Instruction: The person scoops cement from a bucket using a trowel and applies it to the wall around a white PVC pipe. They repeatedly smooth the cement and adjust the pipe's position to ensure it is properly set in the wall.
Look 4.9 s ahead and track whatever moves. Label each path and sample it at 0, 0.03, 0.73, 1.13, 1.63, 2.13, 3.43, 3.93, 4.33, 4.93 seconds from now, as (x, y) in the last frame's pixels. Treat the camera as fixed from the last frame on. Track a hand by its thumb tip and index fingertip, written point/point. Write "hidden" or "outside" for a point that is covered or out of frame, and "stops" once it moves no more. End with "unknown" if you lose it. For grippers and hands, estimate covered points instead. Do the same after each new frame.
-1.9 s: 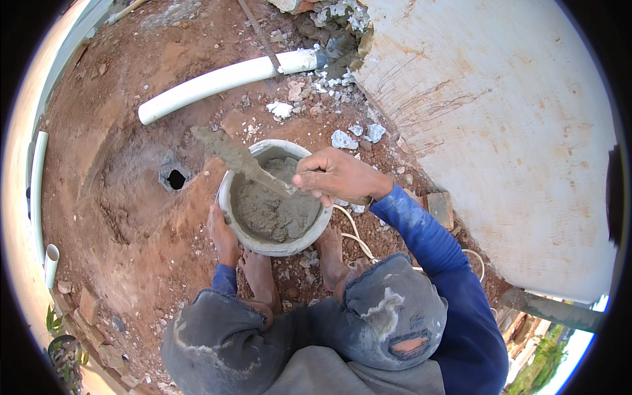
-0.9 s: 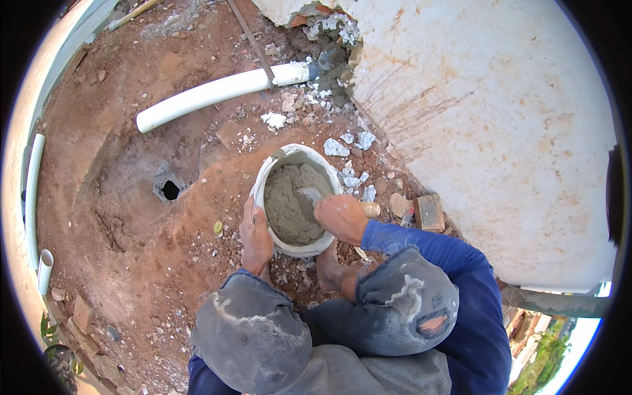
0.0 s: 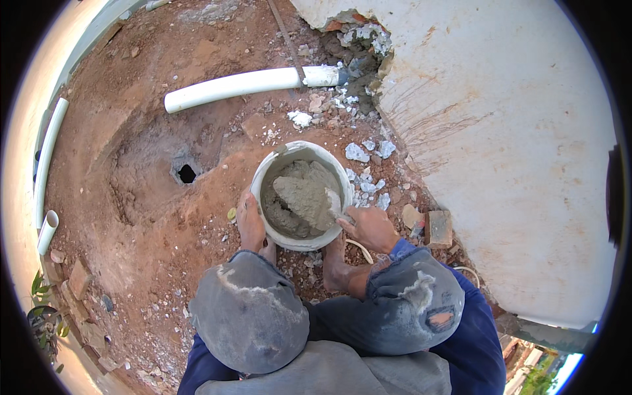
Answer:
white bucket of cement: (301, 196) (299, 196) (292, 197) (294, 195) (292, 196) (288, 194) (317, 194) (306, 199) (295, 196) (293, 196)
trowel with wooden handle: (328, 207) (326, 205) (386, 31) (380, 102) (370, 34) (401, 39) (324, 202) (330, 213) (335, 205) (324, 90)
left hand: (244, 192)/(255, 183) (242, 193)/(254, 184) (235, 209)/(246, 203) (239, 201)/(249, 197) (234, 206)/(244, 201) (233, 201)/(245, 199) (274, 197)/(277, 184) (256, 197)/(261, 188) (235, 194)/(245, 188) (235, 210)/(242, 204)
right hand: (338, 222)/(350, 217) (339, 221)/(350, 215) (396, 40)/(405, 55) (398, 107)/(415, 120) (375, 43)/(381, 53) (417, 55)/(430, 64) (337, 225)/(345, 218) (341, 228)/(349, 226) (345, 222)/(350, 213) (340, 98)/(345, 110)

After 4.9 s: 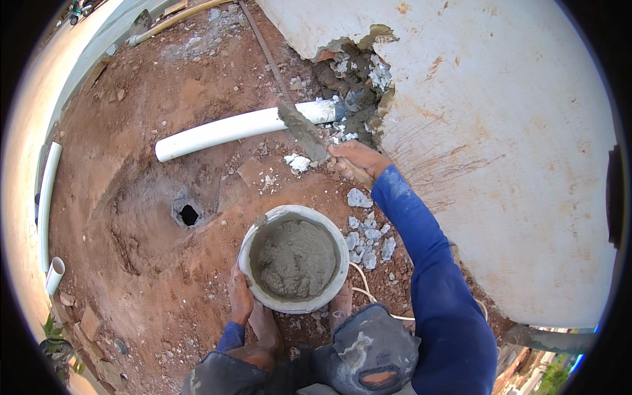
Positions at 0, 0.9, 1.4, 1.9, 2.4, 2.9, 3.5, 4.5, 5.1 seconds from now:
white bucket of cement: (293, 259) (291, 260) (291, 260) (291, 260) (291, 260) (291, 260) (298, 261) (300, 260) (365, 251)
trowel with wooden handle: (315, 144) (384, 237) (377, 221) (366, 209) (394, 227) (421, 255) (421, 261) stops
handful of gray rubble pieces: hidden hidden hidden hidden hidden (368, 251) (368, 251) (366, 254) (407, 289)
left hand: (237, 273)/(244, 262) (230, 140)/(226, 122) (229, 152)/(223, 128) (223, 157)/(219, 128) (225, 155)/(219, 123) (246, 197)/(246, 193) (248, 261)/(250, 262) (279, 253)/(278, 257) (392, 267)/(379, 251)
right hand: (333, 150)/(340, 162) (397, 258)/(400, 271) (388, 240)/(390, 250) (378, 233)/(384, 234) (394, 252)/(401, 250) (415, 272)/(423, 275) (358, 254)/(358, 255) (356, 269)/(364, 245) (400, 293)/(413, 277)

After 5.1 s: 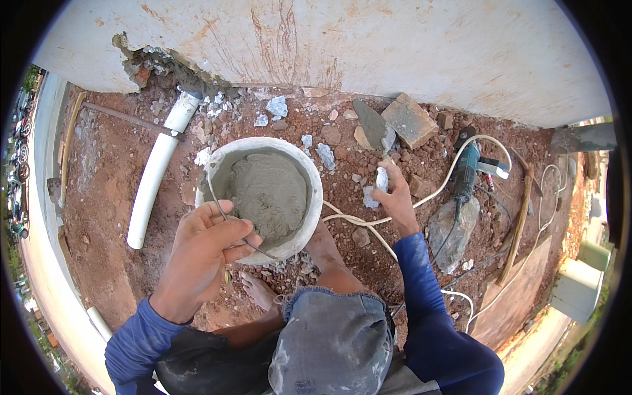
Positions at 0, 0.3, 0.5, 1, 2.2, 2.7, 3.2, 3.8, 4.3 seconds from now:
white bucket of cement: (260, 199) (313, 178) (317, 174) (316, 166) stops
handful of gray rubble pieces: (376, 188) (448, 201) (435, 200) (250, 116) (170, 87) (191, 85) (194, 92) stops
left hand: (244, 219)/(237, 205) (332, 174)/(327, 175) (357, 176)/(353, 179) (182, 174)/(187, 179) (153, 171)/(156, 178) stops
right hand: (376, 194)/(382, 166) (451, 200)/(458, 171) (448, 196)/(453, 174) (254, 119)/(237, 64) (168, 88)/(169, 82) (186, 84)/(190, 82) (187, 78)/(190, 76) (194, 93)/(195, 91) (192, 91)/(194, 91)

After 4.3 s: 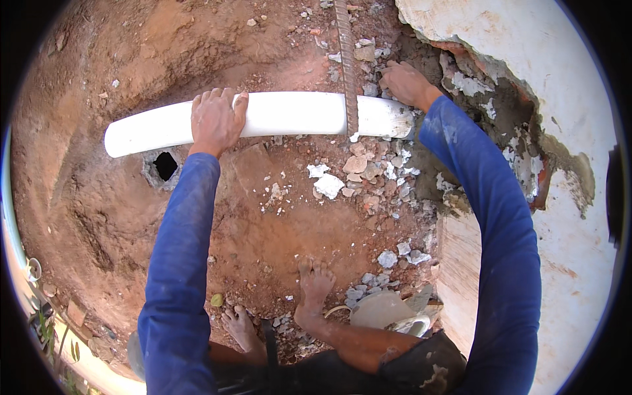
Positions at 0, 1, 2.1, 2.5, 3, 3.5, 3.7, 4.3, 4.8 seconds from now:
gray rubble chunk: (418, 258) (421, 262) (418, 215) (401, 79) (413, 102) (410, 98) (408, 90) (403, 118) (418, 93)
right hand: (387, 88)/(387, 89) (417, 276)/(420, 272) (422, 224)/(430, 204) (404, 75)/(410, 72) (417, 100)/(423, 97) (417, 98)/(422, 98) (419, 88)/(422, 83) (406, 133)/(409, 117) (418, 98)/(424, 98)

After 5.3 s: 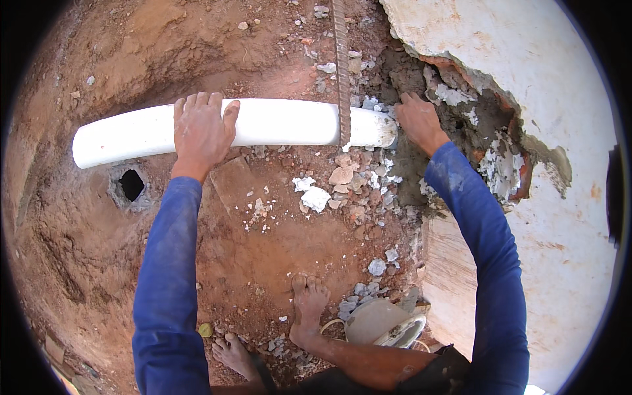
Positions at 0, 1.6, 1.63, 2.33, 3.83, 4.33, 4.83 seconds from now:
white bucket of cement: (384, 325) (384, 325) (384, 325) (388, 325) (388, 342) (361, 327) (354, 321)
trowel with wooden handle: hidden (431, 347) (431, 348) (386, 336) (406, 322) (403, 327) (361, 335)
left hand: (234, 103)/(217, 99) (305, 191)/(292, 166) (319, 210)/(306, 187) (375, 326)/(366, 304) (381, 340)/(383, 338) (321, 333)/(317, 332) (311, 331)/(310, 319)
right hand: (404, 115)/(403, 114) (429, 349)/(433, 346) (426, 351)/(430, 348) (366, 345)/(371, 341) (386, 341)/(395, 339) (403, 344)/(413, 337) (369, 351)/(376, 340)

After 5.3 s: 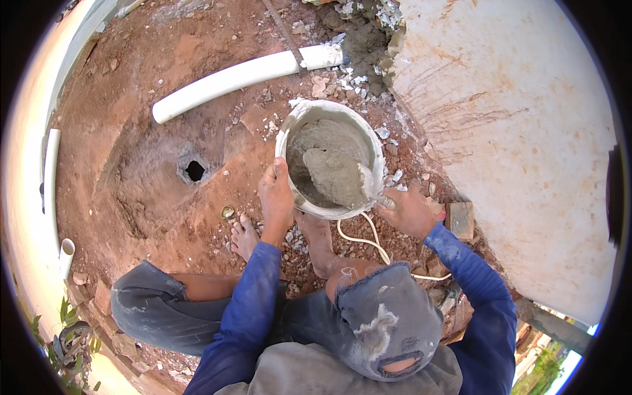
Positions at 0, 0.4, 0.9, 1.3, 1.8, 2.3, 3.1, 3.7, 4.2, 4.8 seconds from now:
white bucket of cement: (329, 159) (332, 160) (330, 166) (335, 172) (328, 165) (335, 160) (327, 158) (314, 169) stops
trowel with wooden handle: (357, 185) (356, 131) (364, 178) (345, 216) (350, 178) (351, 178) (358, 178) (314, 152) (371, 26) (400, 132)
left hand: (277, 159)/(292, 175) (288, 152)/(293, 167) (292, 166)/(293, 184) (303, 170)/(299, 185) (277, 163)/(284, 177) (292, 156)/(295, 173) (275, 156)/(286, 163) (255, 171)/(269, 174) (203, 146)/(220, 153) (301, 45)/(296, 51)
right hand: (380, 207)/(384, 194) (389, 155)/(392, 148) (387, 195)/(387, 193) (347, 213)/(353, 225) (375, 179)/(394, 185) (369, 205)/(369, 198) (376, 201)/(379, 191) (345, 170)/(356, 158) (384, 33)/(390, 50) (412, 149)/(415, 166)

